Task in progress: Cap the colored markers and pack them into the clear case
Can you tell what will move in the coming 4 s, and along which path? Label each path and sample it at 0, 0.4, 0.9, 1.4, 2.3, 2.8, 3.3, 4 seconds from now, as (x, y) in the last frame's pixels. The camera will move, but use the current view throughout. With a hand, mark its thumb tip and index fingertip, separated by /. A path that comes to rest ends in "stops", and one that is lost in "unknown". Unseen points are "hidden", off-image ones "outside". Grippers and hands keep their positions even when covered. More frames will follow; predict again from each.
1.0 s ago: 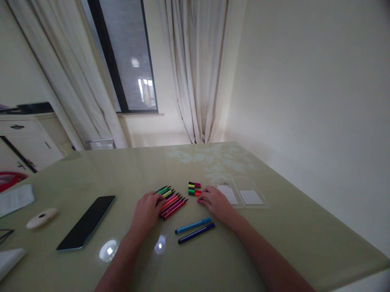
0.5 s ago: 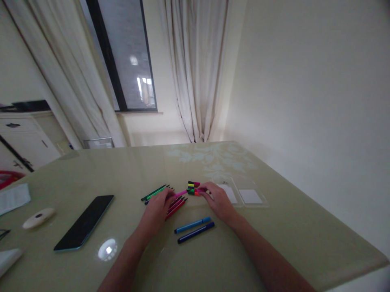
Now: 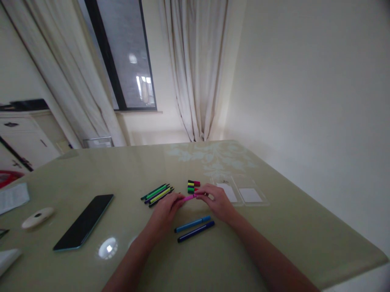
pink marker: (185, 200) (187, 201) (192, 219) stops
orange marker: (171, 203) (171, 203) (171, 203) (171, 201) (185, 200) (186, 208) (186, 217) (186, 217)
red marker: (175, 208) (175, 208) (175, 208) (175, 208) hidden hidden (178, 206) (167, 200)
left hand: (184, 199)/(187, 201) (187, 201)/(188, 204) (192, 216)/(192, 217) (167, 200)/(169, 202) (184, 200)/(187, 201) (188, 207)/(189, 207) (179, 203)/(178, 206) (167, 202)/(167, 202)
right hand: (196, 195)/(193, 195) (198, 190)/(195, 193) (199, 196)/(196, 194) (200, 196)/(200, 196) (194, 196)/(192, 197) (202, 185)/(198, 186) (202, 193)/(200, 193) (198, 195)/(196, 196)

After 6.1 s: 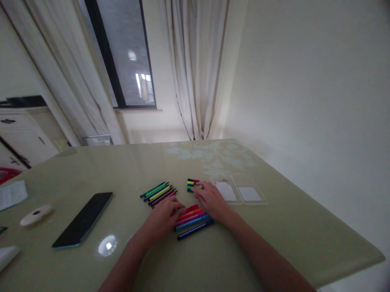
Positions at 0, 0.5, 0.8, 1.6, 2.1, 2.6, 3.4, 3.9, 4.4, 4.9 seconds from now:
dark green marker: (153, 189) (153, 189) (152, 189) (179, 194) (181, 198) (182, 206) stops
bright green marker: (156, 191) (156, 191) (156, 191) (156, 191) (156, 191) (156, 192) (174, 189) (177, 190) (184, 196) (185, 200)
dark green marker cap: (190, 191) (196, 195) (196, 195) (194, 191) (192, 196) hidden hidden hidden hidden hidden
left hand: (186, 208)/(187, 214) (149, 191)/(150, 189) (149, 191)/(148, 191) (176, 196)/(180, 194) (181, 197)/(183, 196) (174, 196)/(176, 199) (169, 191)/(173, 188) (173, 193)/(177, 190) (180, 197)/(185, 196) (182, 201)/(184, 203)
right hand: (197, 194)/(191, 189) (198, 196)/(196, 195) (198, 197)/(197, 197) (197, 191)/(194, 189) (195, 194)/(193, 193) (195, 194)/(190, 191) (198, 188)/(196, 185) (199, 187)/(196, 184) (197, 193)/(195, 191) (192, 192)/(189, 192)

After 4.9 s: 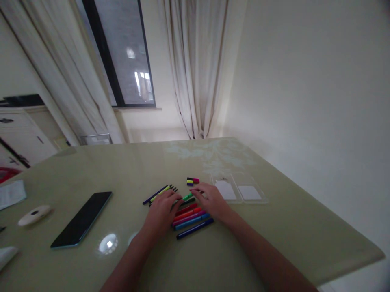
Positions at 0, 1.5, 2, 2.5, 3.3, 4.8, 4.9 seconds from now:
bright green marker: (185, 199) (182, 209) stops
dark purple marker: (155, 195) (155, 193) (178, 192) (178, 193) (182, 196) (180, 202) (180, 202)
yellow marker: (161, 193) (161, 193) (161, 193) (161, 193) (161, 193) (175, 190) (176, 190)
dark purple marker cap: (190, 184) (196, 186) (195, 187) (193, 189) (192, 192) hidden hidden
left hand: (182, 200)/(183, 202) (150, 195)/(151, 196) (175, 194)/(179, 192) (175, 195)/(179, 194) (181, 196)/(184, 195) (172, 191)/(175, 190) (173, 192)/(176, 191)
right hand: (192, 191)/(189, 191) (196, 188)/(194, 185) (196, 188)/(193, 185) (194, 190)/(192, 186) (193, 193)/(190, 190) (191, 184)/(189, 182) (190, 185)/(189, 183)

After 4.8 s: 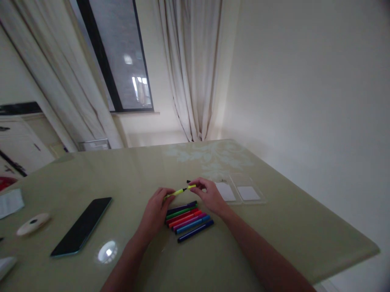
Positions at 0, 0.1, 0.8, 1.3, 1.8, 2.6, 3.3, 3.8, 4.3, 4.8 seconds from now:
yellow marker: (175, 193) (175, 194) (180, 197) (184, 208) (182, 211) stops
brown marker: hidden hidden hidden hidden (164, 201) (176, 193) (182, 197) (180, 208) stops
magenta marker: (166, 204) (166, 204) (166, 204) (166, 204) (166, 204) hidden hidden (169, 201) (174, 196) (175, 196)
yellow marker cap: (192, 187) (192, 186) (188, 194) hidden hidden hidden hidden hidden hidden hidden
brown marker cap: hidden hidden hidden (199, 188) (198, 191) (191, 187) (190, 193) hidden hidden hidden
black marker cap: (189, 181) (189, 181) (189, 181) (189, 181) (189, 181) (189, 181) (189, 181) (190, 187) (188, 187) (188, 190)
left hand: (172, 195)/(175, 194) (173, 195)/(176, 194) (179, 198)/(180, 197) (184, 206)/(185, 207) (160, 200)/(160, 199) (171, 196)/(172, 197) (178, 200)/(180, 200) (167, 200)/(167, 202) (170, 196)/(172, 198) (172, 195)/(175, 196)
right hand: (190, 187)/(189, 185) (190, 188)/(189, 186) (186, 194)/(186, 194) (200, 186)/(198, 185) (198, 191)/(198, 191) (192, 188)/(189, 188) (192, 186)/(189, 190) (193, 189)/(192, 186) (190, 188)/(188, 189) (190, 189)/(186, 189)

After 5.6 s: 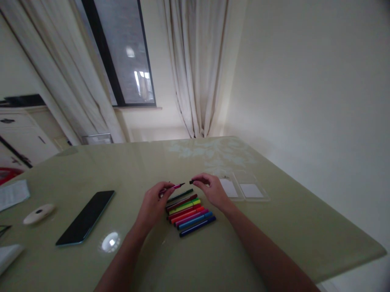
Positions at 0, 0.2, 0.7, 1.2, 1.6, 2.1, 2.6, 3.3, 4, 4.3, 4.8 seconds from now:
light blue marker: (196, 221) (196, 221) (196, 221) (196, 221) (196, 221) (196, 221) (196, 221) (196, 221) (196, 221) (196, 221) (204, 220)
red marker: (185, 212) (185, 212) (185, 212) (185, 212) (185, 212) (185, 212) (185, 212) (185, 212) (185, 212) (185, 212) (195, 209)
bright green marker: (184, 208) (184, 208) (184, 208) (184, 208) (184, 208) (184, 208) (184, 208) (184, 208) (184, 208) (184, 208) (195, 206)
yellow marker: (185, 206) (185, 206) (185, 206) (185, 206) (185, 206) (185, 206) (185, 206) (185, 206) (185, 206) (185, 206) (195, 204)
black marker: (162, 189) (162, 189) (161, 190) (177, 188) (176, 192) (180, 192) (184, 195) (184, 195) (184, 195) (184, 195) (198, 192)
magenta marker: (173, 188) (165, 190) (163, 195) hidden hidden hidden (164, 194) (180, 191) (182, 193) (187, 196) (194, 195)
magenta marker cap: hidden hidden hidden hidden hidden hidden (199, 186) (189, 189) (190, 191) hidden hidden
left hand: (174, 188)/(175, 188) (166, 189)/(166, 190) (155, 191)/(156, 193) (173, 189)/(174, 189) (178, 192)/(180, 190) (179, 192)/(181, 192) (161, 191)/(163, 191) (177, 192)/(179, 193) (177, 192)/(179, 193) (181, 189)/(183, 191) (203, 212)/(193, 192)
right hand: (194, 182)/(192, 181) (195, 181)/(193, 180) (193, 184)/(191, 182) (193, 182)/(191, 181) (191, 187)/(188, 185) (193, 181)/(189, 184) (203, 186)/(199, 187) (190, 188)/(188, 187) (192, 188)/(188, 189) (194, 179)/(191, 178) (194, 177)/(188, 182)

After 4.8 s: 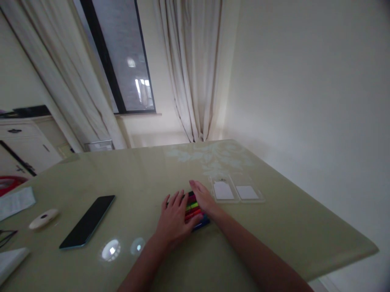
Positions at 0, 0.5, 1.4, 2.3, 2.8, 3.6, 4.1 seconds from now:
dark blue marker: (200, 225) (196, 218) (176, 210) (170, 215) (173, 213) (186, 205) (201, 190)
light blue marker: (200, 221) (195, 215) (176, 208) (170, 212) (171, 211) (175, 211) (175, 211)
pink marker: (193, 216) (194, 212) (175, 206) (171, 210) (180, 208) (169, 210) (162, 210)
orange marker: (192, 213) (194, 209) (175, 204) (172, 207) (180, 205) (171, 206) (166, 207)
red marker: (191, 211) (185, 207) (175, 201) (172, 204) (180, 202) (172, 203) (167, 204)
bright green marker: (191, 208) (185, 204) (175, 198) (173, 200) (179, 198) (172, 199) (168, 200)
yellow marker: (191, 206) (193, 202) (176, 196) (173, 197) (179, 195) (173, 197) (169, 198)
black marker: (190, 193) (183, 189) (177, 184) (173, 184) (170, 185) stops
magenta marker: (191, 198) (186, 195) (177, 189) (174, 189) stops
clear plastic case: (235, 190) (235, 190) (211, 197) (209, 197) (214, 196) stops
left hand: (199, 214)/(190, 195) (206, 218)/(192, 190) (181, 214)/(173, 185) (166, 184)/(165, 180) (178, 216)/(176, 212) (182, 190)/(182, 187) (194, 216)/(197, 209)
right hand: (191, 180)/(186, 185) (226, 174)/(227, 171) (208, 184)/(206, 184) (205, 185)/(203, 186) (211, 185)/(209, 184) (182, 196)/(181, 190) (199, 183)/(201, 179)

